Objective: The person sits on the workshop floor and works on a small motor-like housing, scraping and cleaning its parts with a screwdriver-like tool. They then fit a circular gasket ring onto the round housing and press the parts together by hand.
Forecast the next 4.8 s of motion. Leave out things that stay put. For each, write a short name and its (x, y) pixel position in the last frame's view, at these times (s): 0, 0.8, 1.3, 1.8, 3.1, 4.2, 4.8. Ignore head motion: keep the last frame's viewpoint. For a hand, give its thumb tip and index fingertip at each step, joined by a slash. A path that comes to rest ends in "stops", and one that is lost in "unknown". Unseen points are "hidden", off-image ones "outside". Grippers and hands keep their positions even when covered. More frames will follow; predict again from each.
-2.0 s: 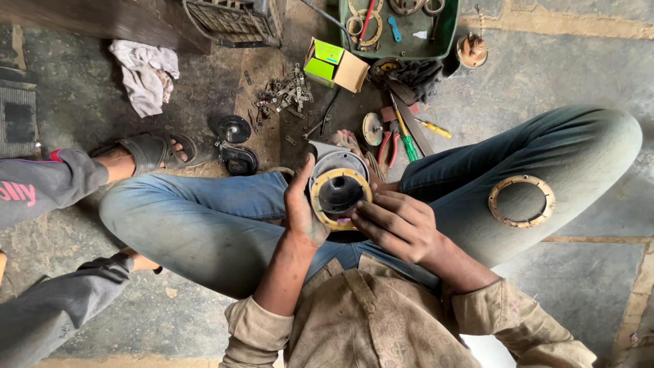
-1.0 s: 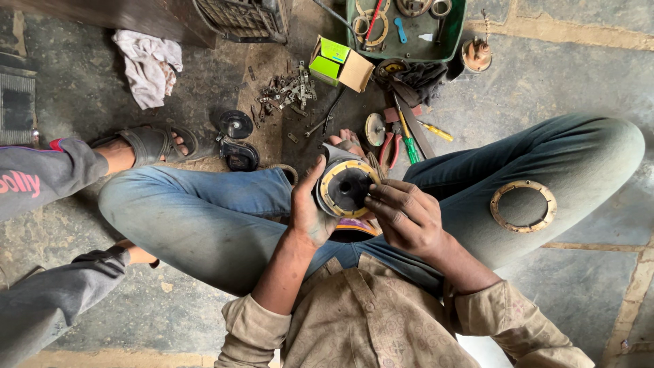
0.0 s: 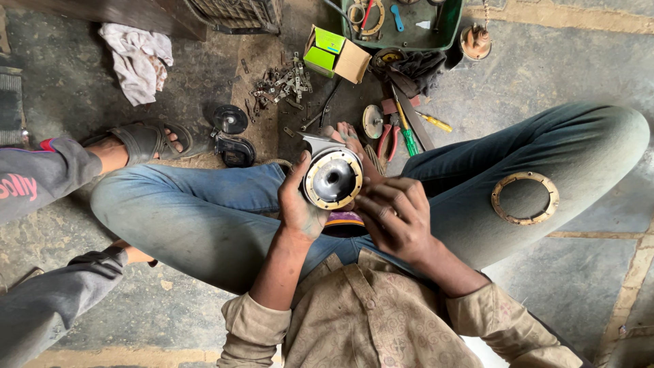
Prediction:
black round horn housing: (331, 176) (324, 175) (326, 175) (329, 176) (325, 172) (191, 149) (208, 142)
yellowish gasket ring: (334, 180) (327, 179) (329, 179) (332, 180) (328, 175) (191, 148) (210, 141)
grey metal diaphragm disc: (373, 122) (373, 122) (373, 122) (373, 122) (373, 122) (376, 119) (437, 48)
left hand: (302, 154)/(333, 135) (290, 155)/(320, 128) (297, 158)/(323, 128) (304, 159)/(328, 131) (303, 153)/(322, 136) (148, 159)/(172, 128) (163, 146)/(191, 120)
right hand: (357, 210)/(357, 193) (346, 209)/(340, 186) (357, 192)/(357, 177) (357, 190)/(359, 178) (320, 199)/(320, 174) (380, 110)/(385, 107) (432, 57)/(428, 52)

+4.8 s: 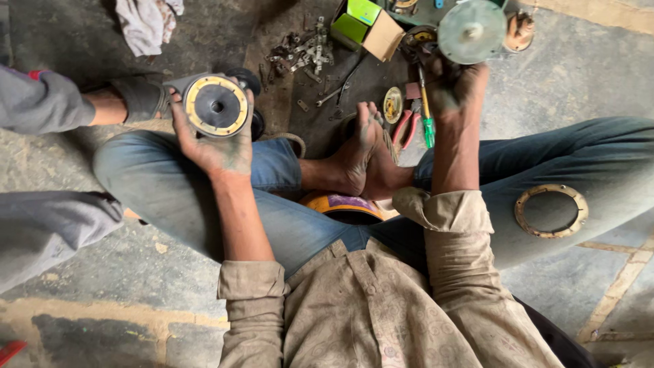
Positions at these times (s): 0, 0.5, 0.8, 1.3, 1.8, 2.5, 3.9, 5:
black round horn housing: (215, 106) (213, 104) (253, 100) (344, 115) (355, 125) (294, 95) (336, 100) (334, 98)
yellowish gasket ring: (217, 105) (216, 103) (257, 102) hidden hidden (295, 95) hidden hidden
grey metal diaphragm disc: (472, 32) (445, 35) (411, 41) (369, 71) (354, 75) (371, 68) (342, 103) (338, 103)
left hand: (167, 105)/(198, 79) (174, 114)/(203, 77) (252, 99)/(249, 79) (332, 122)/(325, 111) (352, 130)/(333, 118) (298, 94)/(288, 83) (306, 102)/(311, 90) (307, 101)/(313, 88)
right hand: (464, 42)/(461, 36) (440, 48)/(436, 42) (413, 52)/(409, 50) (374, 84)/(358, 80) (362, 94)/(338, 87) (375, 75)/(367, 63) (344, 118)/(347, 105) (343, 121)/(339, 102)

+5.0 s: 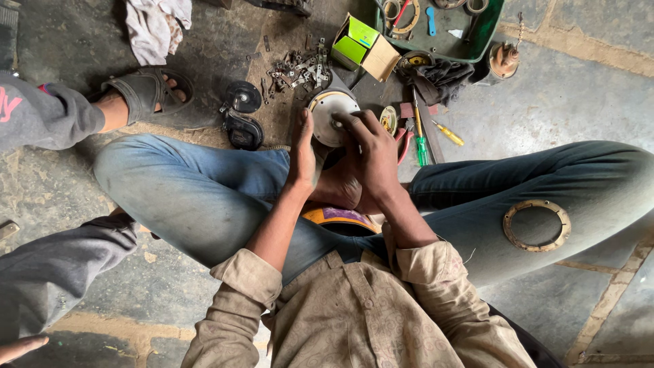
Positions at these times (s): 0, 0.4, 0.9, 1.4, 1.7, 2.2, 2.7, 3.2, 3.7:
black round horn housing: (331, 114) (334, 114) (330, 114) (328, 114) (333, 114) (325, 112) (317, 111) (309, 113) (324, 122)
grey metal diaphragm disc: (335, 119) (338, 119) (334, 118) (333, 119) (338, 118) (327, 116) (317, 115) (310, 116) (325, 125)
left hand: (305, 116)/(311, 104) (299, 116)/(316, 106) (297, 118)/(314, 107) (299, 122)/(306, 110) (302, 124)/(312, 111) (308, 122)/(313, 111) (308, 117)/(300, 97) (302, 117)/(294, 100) (315, 124)/(312, 105)
right hand: (341, 135)/(337, 117) (335, 126)/(348, 122) (331, 127)/(349, 127) (329, 127)/(346, 128) (333, 125)/(349, 128) (348, 122)/(357, 116) (366, 106)/(359, 109) (460, 90)/(451, 87) (528, 214)/(550, 189)

